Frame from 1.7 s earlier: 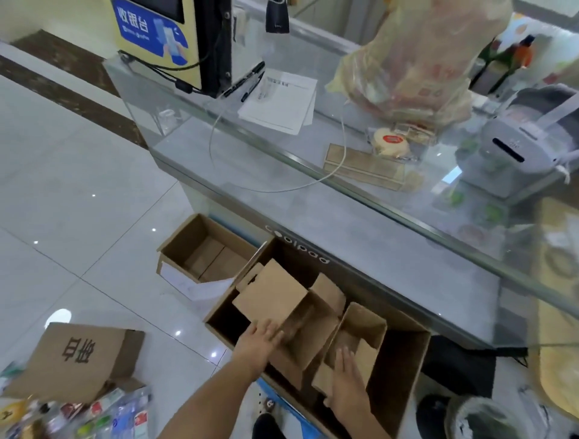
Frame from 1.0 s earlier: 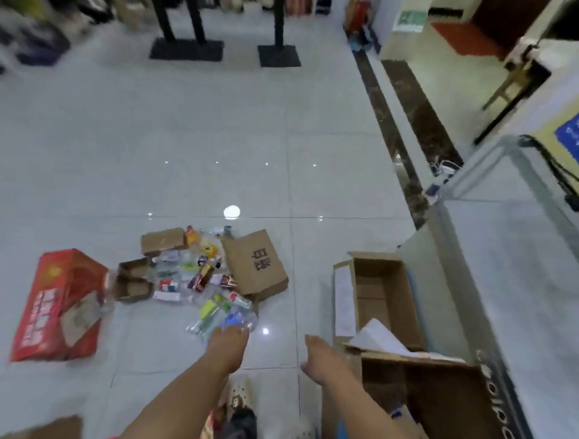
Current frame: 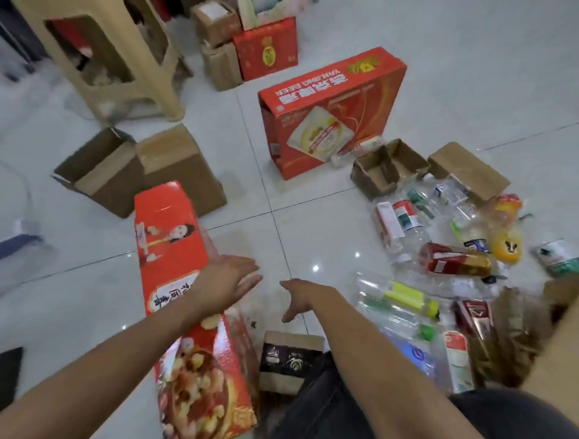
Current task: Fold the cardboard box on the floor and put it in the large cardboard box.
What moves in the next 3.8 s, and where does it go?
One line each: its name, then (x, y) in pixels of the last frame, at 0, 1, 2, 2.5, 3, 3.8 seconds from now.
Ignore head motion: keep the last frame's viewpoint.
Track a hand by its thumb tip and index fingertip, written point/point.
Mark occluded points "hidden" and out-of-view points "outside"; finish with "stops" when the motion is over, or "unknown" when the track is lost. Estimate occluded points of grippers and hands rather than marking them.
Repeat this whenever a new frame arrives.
small cardboard box with black tape: (290, 362) (314, 259) (398, 237) (400, 240) (402, 244) (515, 197)
cardboard box with black Chinese characters: (552, 358) (552, 358) outside outside outside outside
left hand: (266, 277)/(258, 271) (315, 260)/(304, 231) (394, 241)/(387, 234) unknown
right hand: (283, 318)/(284, 279) (337, 241)/(340, 259) (525, 350)/(531, 322) unknown

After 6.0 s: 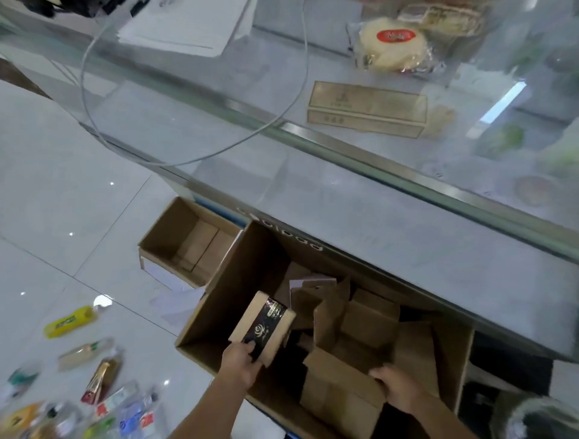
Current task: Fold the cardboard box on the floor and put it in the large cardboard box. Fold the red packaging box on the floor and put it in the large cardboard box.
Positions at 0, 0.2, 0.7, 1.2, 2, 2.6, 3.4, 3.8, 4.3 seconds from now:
small cardboard box with black tape: (262, 327) (262, 312) (266, 304) (201, 352) hidden hidden hidden hidden hidden
cardboard box with black Chinese characters: (366, 353) (356, 354) (353, 367) (398, 369) stops
left hand: (254, 350)/(249, 338) (254, 338)/(248, 328) (271, 337)/(253, 336) (166, 368)/(167, 340) outside outside outside outside outside
right hand: (361, 396)/(361, 391) (370, 376)/(360, 379) (397, 404)/(389, 361) (226, 337)/(229, 323) outside outside outside outside outside

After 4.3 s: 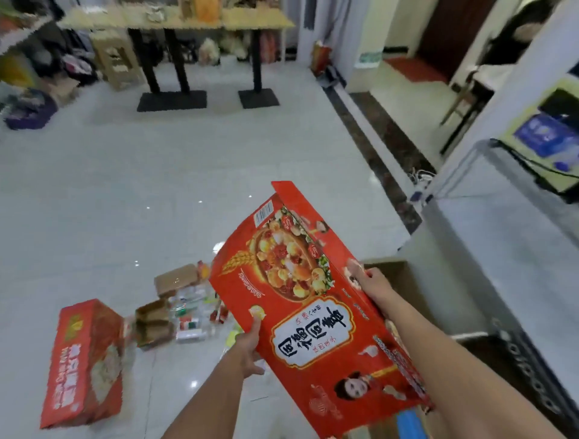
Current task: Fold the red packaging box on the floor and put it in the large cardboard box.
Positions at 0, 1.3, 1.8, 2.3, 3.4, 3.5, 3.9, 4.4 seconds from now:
red porridge packaging box: (312, 317) outside outside outside (520, 424) (516, 421) (509, 411) (492, 409)
left hand: (258, 310)/(267, 334) (488, 429)/outside unknown
right hand: (345, 257)/(356, 276) outside (551, 435)/outside (564, 424)/outside (566, 429)/outside (561, 423)/(572, 436) (560, 415)/(574, 424) (540, 407)/(529, 421)

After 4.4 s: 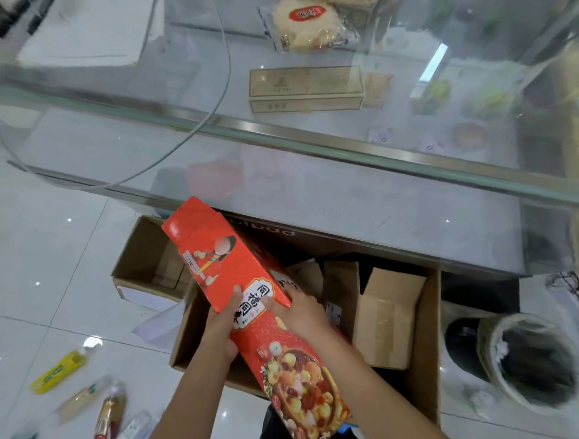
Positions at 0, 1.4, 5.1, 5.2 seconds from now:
red porridge packaging box: (258, 312) (277, 385) (297, 378) (287, 388)
left hand: (242, 282)/(240, 291) (262, 327)/(211, 377) (266, 402)/(266, 362) (242, 432)/(244, 382)
right hand: (255, 296)/(279, 287) (281, 371)/(283, 351) unknown

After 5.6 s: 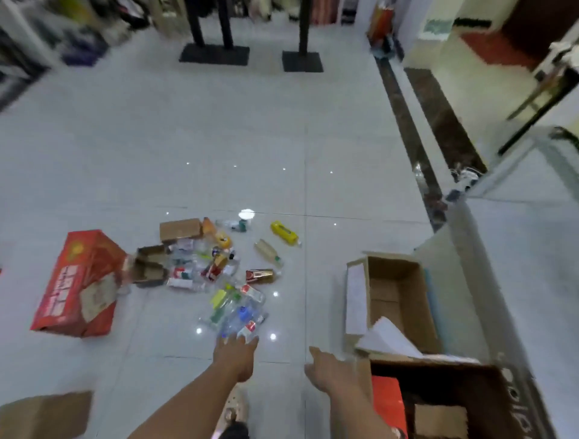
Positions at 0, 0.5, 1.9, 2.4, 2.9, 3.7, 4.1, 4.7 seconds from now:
red Yanjing beer box: (80, 283) (80, 283) (65, 311) (43, 295) (121, 274) outside outside outside
left hand: (240, 356)/(255, 329) (124, 323)/(128, 295) (48, 336)/(49, 335) outside/(20, 323) (50, 249)/(63, 264) outside outside outside
right hand: (307, 363)/(311, 348) (192, 291)/(191, 282) (85, 247)/(100, 239) (90, 236)/(113, 240) (220, 255)/(238, 285) outside outside outside

